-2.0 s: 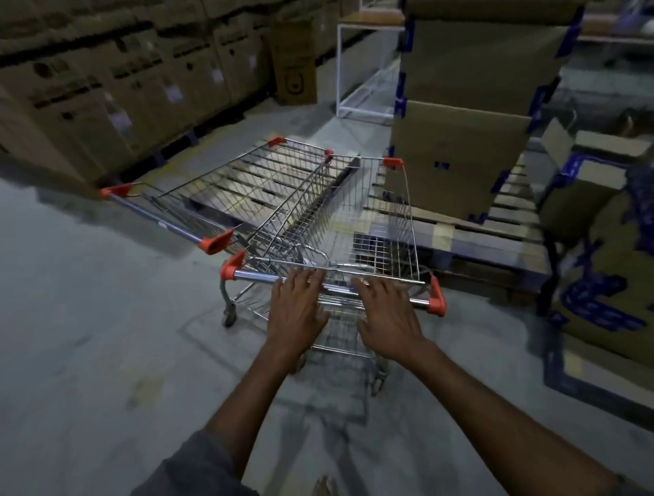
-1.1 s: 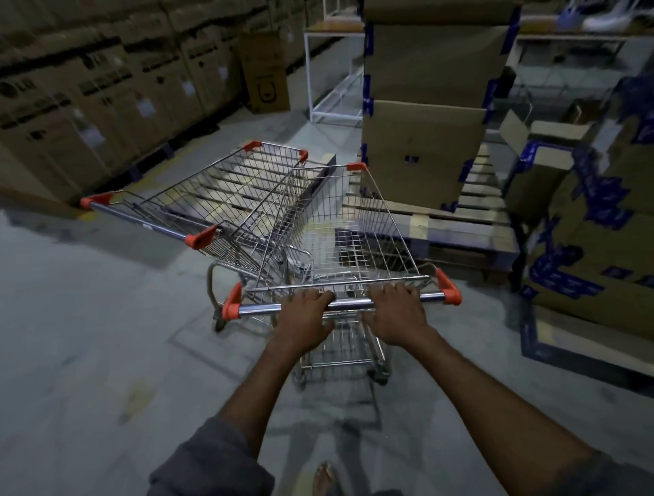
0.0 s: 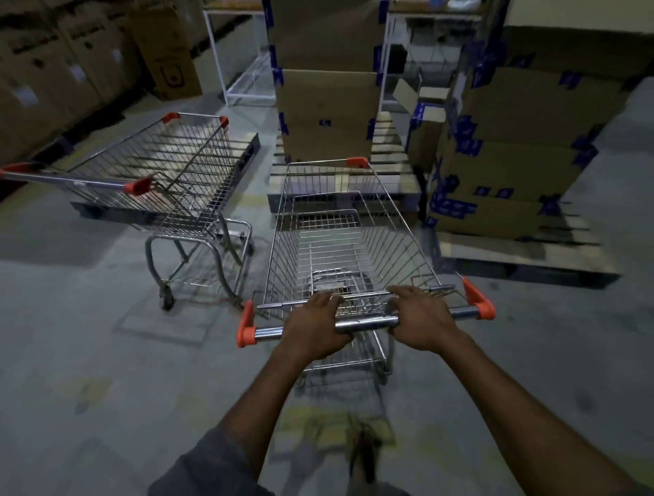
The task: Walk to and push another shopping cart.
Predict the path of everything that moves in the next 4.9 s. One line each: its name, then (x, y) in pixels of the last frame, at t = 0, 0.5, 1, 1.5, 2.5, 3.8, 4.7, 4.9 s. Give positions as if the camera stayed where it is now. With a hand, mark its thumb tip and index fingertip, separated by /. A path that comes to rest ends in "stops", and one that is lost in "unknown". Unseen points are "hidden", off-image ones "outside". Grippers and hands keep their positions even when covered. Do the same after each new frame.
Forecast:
wire shopping cart with red corners: (337, 256) (410, 307) (517, 370) (605, 396) outside outside outside outside
left hand: (352, 333)/(341, 295) (418, 414)/(406, 349) (501, 483)/(486, 404) outside/(550, 425) outside/(646, 462) outside outside outside
right hand: (387, 327)/(385, 308) (458, 414)/(453, 353) outside/(548, 423) outside/(618, 454) outside outside outside outside

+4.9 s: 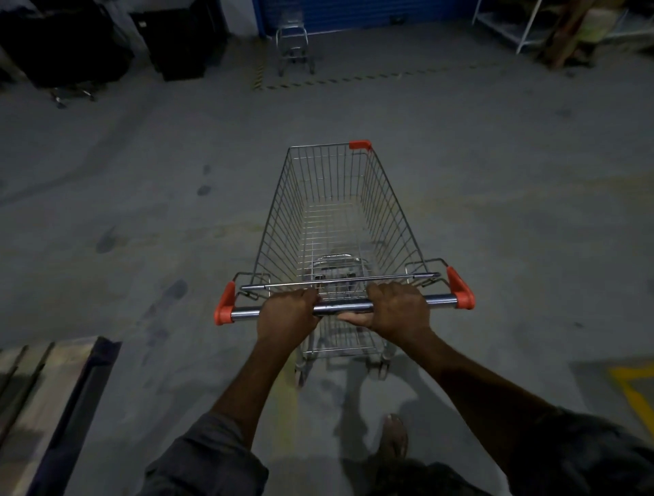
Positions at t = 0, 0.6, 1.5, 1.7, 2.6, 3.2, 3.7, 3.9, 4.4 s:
wire shopping cart with red corners: (336, 241) (373, 157) (395, 79) (405, 66) (418, 29) (430, 15) (433, 5) (430, 1) outside
left hand: (311, 321)/(308, 307) (371, 205)/(349, 205) (393, 120)/(383, 118) (398, 107)/(390, 102) (408, 57)/(403, 56) (419, 36)/(412, 38) (421, 28)/(415, 28) (418, 26)/(414, 24) (417, 10)/(411, 12)
right hand: (343, 309)/(378, 296) (379, 199)/(403, 199) (415, 117)/(421, 117) (420, 102)/(427, 101) (427, 53)/(429, 56) (438, 35)/(442, 29) (440, 23)/(443, 25) (438, 18)/(443, 17) (433, 10)/(436, 9)

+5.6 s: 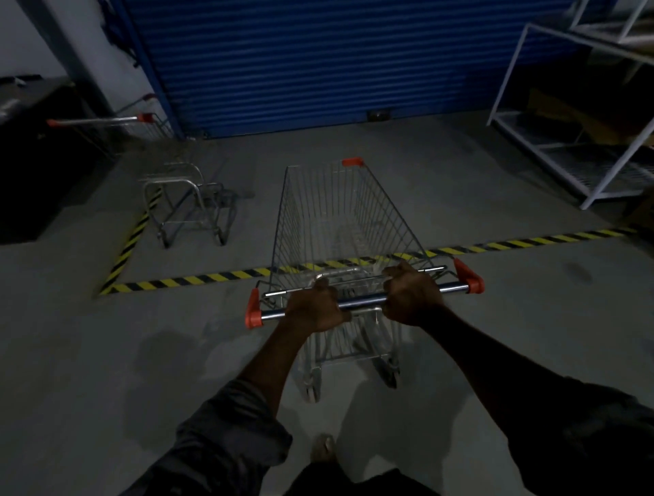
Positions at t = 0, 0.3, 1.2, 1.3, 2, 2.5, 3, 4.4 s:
wire shopping cart with red corners: (339, 252) (323, 220) (294, 167) (288, 161) (260, 139) (243, 128) (219, 128) (194, 125)
left hand: (352, 314)/(333, 296) (331, 262)/(316, 251) (291, 181)/(280, 179) (286, 174)/(276, 172) (242, 143)/(240, 141) (224, 132)/(219, 133) (201, 129)/(197, 129) (169, 139)/(162, 126)
right hand: (388, 304)/(395, 298) (361, 256)/(366, 250) (315, 175)/(322, 174) (310, 168)/(315, 168) (267, 140)/(272, 141) (246, 136)/(251, 132) (222, 125)/(229, 126) (194, 136)/(195, 121)

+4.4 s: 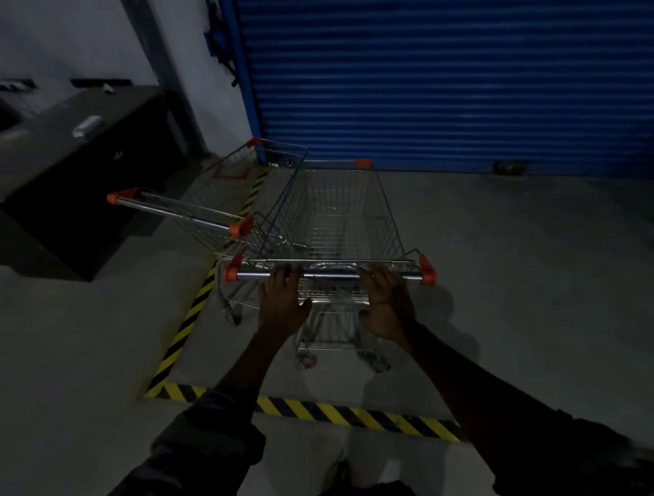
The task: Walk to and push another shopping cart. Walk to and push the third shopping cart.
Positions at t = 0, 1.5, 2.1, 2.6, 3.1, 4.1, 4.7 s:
wire shopping cart with red corners: (335, 241) (313, 308) (313, 308) (313, 308) (313, 308) hidden hidden
left hand: (310, 305)/(299, 273) outside unknown
right hand: (364, 319)/(364, 275) outside unknown

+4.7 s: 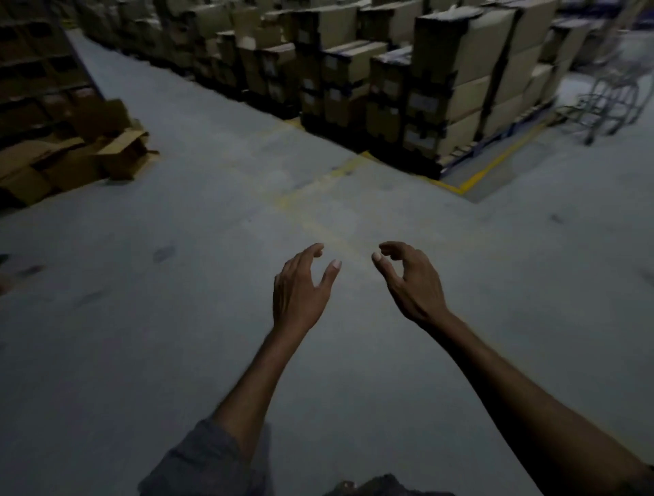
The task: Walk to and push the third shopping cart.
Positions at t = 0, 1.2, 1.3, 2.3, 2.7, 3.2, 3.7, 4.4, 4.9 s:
left hand: (336, 261)/(322, 246) (561, 150)/(560, 126) (567, 148)/(568, 123) (645, 79)/(644, 69) outside outside outside outside outside
right hand: (377, 253)/(381, 248) (612, 143)/(611, 142) (615, 142)/(616, 140) outside outside outside outside outside outside

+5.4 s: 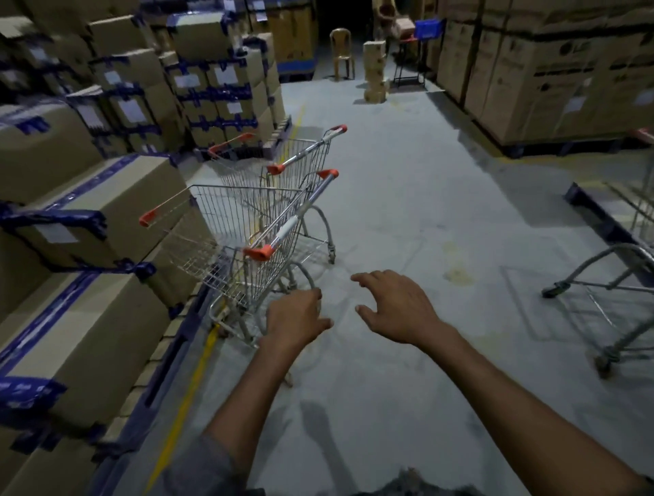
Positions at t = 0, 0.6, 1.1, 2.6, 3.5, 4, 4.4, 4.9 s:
wire shopping cart with red corners and wrapped handle: (245, 256) (245, 256) (247, 256) (288, 295) (300, 363) (308, 443) outside outside
left hand: (332, 319)/(318, 299) (313, 214)/(296, 186) (303, 223)/(289, 217) (427, 253)/(382, 249) (472, 264)/(431, 273) (487, 299)/(455, 318) (495, 359)/(468, 391) (522, 484)/outside
right hand: (358, 307)/(355, 277) (327, 211)/(313, 190) (316, 210)/(305, 204) (425, 234)/(390, 232) (456, 244)/(427, 256) (465, 277)/(442, 297) (472, 330)/(449, 365) (463, 414)/(450, 418)

